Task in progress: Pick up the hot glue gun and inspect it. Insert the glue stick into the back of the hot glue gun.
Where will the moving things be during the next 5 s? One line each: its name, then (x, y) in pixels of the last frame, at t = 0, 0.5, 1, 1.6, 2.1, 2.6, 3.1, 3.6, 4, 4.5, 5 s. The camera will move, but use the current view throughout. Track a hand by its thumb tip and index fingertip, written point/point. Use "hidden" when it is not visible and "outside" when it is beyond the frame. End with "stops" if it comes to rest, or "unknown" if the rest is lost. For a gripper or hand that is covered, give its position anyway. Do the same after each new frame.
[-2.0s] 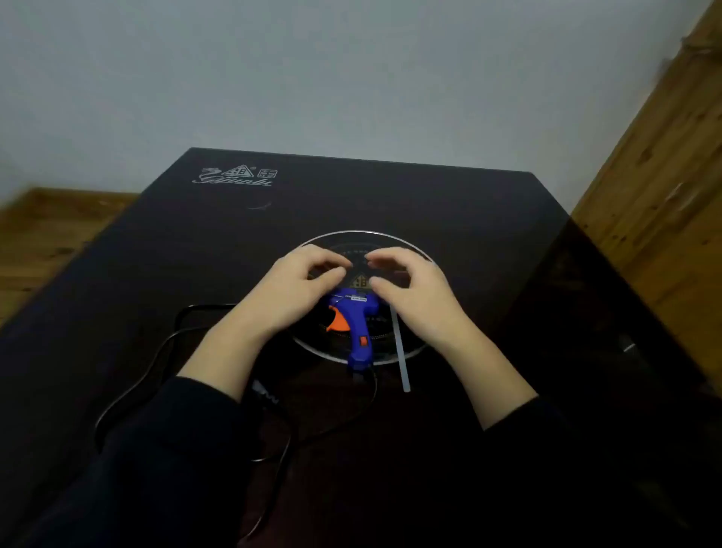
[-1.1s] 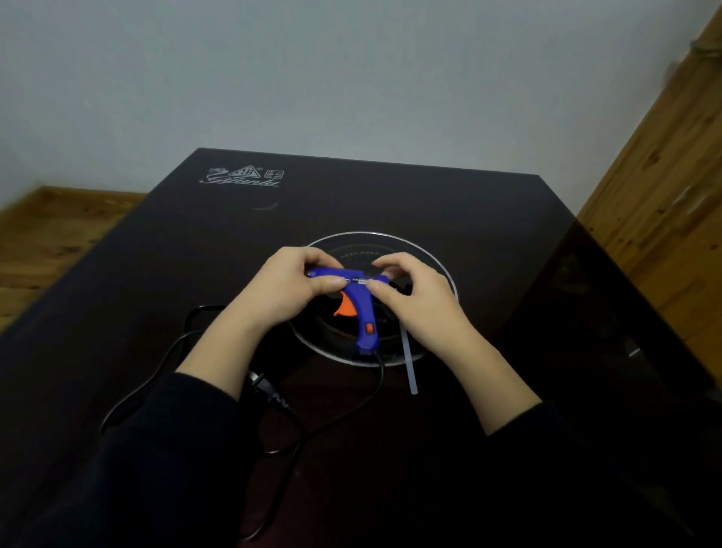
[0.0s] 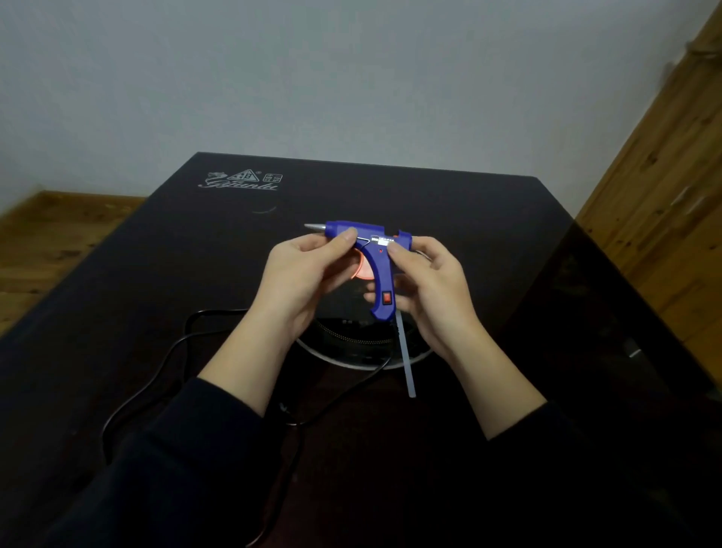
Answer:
blue hot glue gun: (376, 253) (379, 252) (385, 247) (388, 246) (382, 258) (370, 269) (357, 273) (352, 271) (351, 271) stops
translucent glue stick: (404, 347) (404, 347) (404, 347) (404, 347) (404, 347) (404, 347) (404, 347) (404, 347) (400, 343) (391, 253) (396, 246)
left hand: (354, 238)/(356, 245) (368, 243)/(367, 243) (364, 247)/(361, 249) (343, 223)/(339, 225) (363, 262)/(373, 224) (350, 275)/(355, 238) (335, 285)/(345, 248) (329, 280)/(342, 246) (328, 280)/(342, 245) (328, 275)/(345, 244) (318, 276)/(340, 237)
right hand: (389, 249)/(390, 248) (393, 246)/(393, 241) (403, 244)/(401, 238) (405, 244)/(404, 239) (396, 252)/(397, 247) (380, 258)/(387, 253) (396, 261)/(389, 264) (408, 292)/(407, 293) (389, 302)/(403, 316) (400, 256)/(400, 266) (400, 252)/(395, 246)

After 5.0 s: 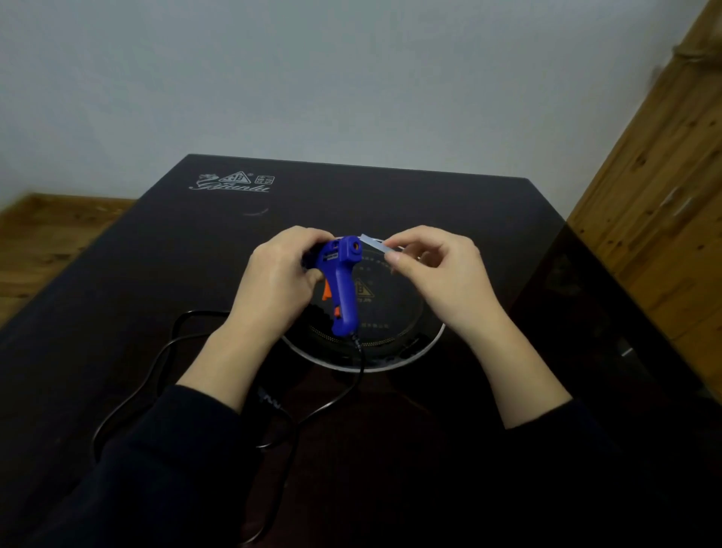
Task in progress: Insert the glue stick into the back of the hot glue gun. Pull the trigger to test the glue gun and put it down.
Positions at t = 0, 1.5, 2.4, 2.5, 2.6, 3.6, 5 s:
blue hot glue gun: (337, 270) (355, 274) (352, 272) (352, 272) (351, 271) (358, 265) (381, 263)
translucent glue stick: (385, 249) (397, 258) (399, 257) (398, 257) (398, 256) (429, 249) (454, 261)
left hand: (308, 279)/(330, 240) (329, 278)/(347, 238) (323, 279)/(342, 236) (325, 279)/(343, 238) (327, 279)/(341, 236) (327, 271)/(346, 229) (356, 243)/(358, 256)
right hand: (390, 254)/(384, 249) (405, 249)/(403, 250) (408, 256)/(403, 252) (404, 257)/(399, 252) (403, 256)/(397, 249) (346, 288)/(336, 275) (364, 296)/(354, 282)

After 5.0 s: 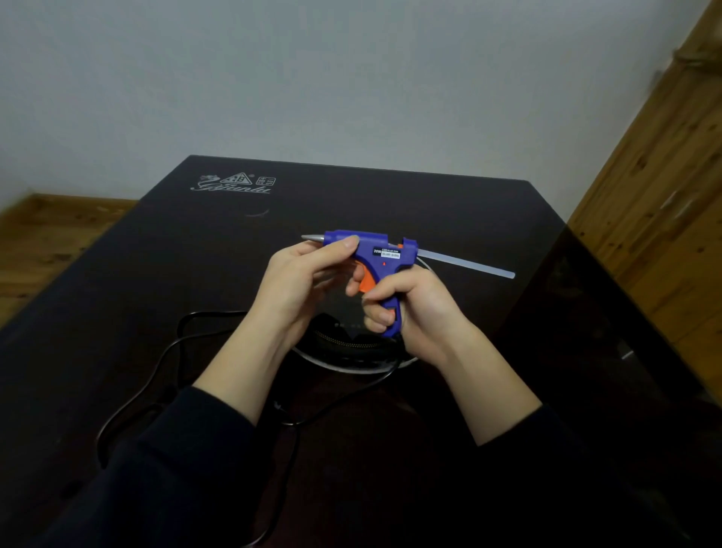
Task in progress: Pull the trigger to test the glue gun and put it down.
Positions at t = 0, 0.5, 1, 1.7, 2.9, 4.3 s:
translucent glue stick: (455, 261) (451, 261) (453, 257) (452, 261) (449, 256) (433, 246)
left hand: (357, 243)/(359, 256) (355, 246)/(362, 257) (355, 242)/(358, 253) (355, 244)/(359, 260) (354, 244)/(356, 258) (347, 235)/(350, 241)
right hand: (365, 296)/(355, 283) (372, 307)/(369, 291) (364, 301)/(347, 278) (368, 306)/(357, 287) (366, 303)/(349, 279) (383, 245)/(372, 250)

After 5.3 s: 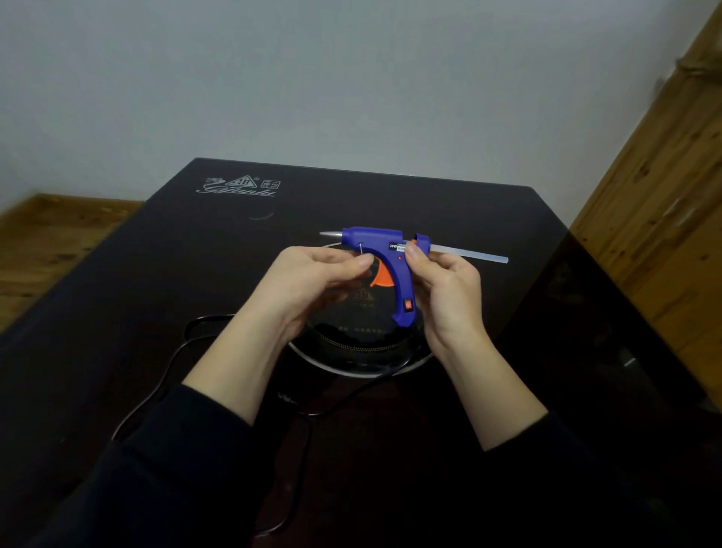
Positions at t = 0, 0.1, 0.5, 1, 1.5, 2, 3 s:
blue hot glue gun: (395, 259) (393, 259) (382, 261) (388, 267) (375, 272) (363, 278) (361, 303)
translucent glue stick: (452, 251) (449, 251) (442, 253) (443, 258) (427, 260) hidden hidden
left hand: (371, 260)/(367, 264) (376, 260)/(373, 263) (374, 245)/(376, 253) (356, 256)/(355, 224) (345, 272)/(347, 243) (335, 277)/(335, 251) (341, 304)/(342, 280)
right hand: (406, 252)/(403, 255) (404, 252)/(401, 255) (394, 255)/(391, 258) (400, 259)/(393, 263) (383, 261)/(379, 270) (367, 288)/(380, 295) (363, 313)/(379, 317)

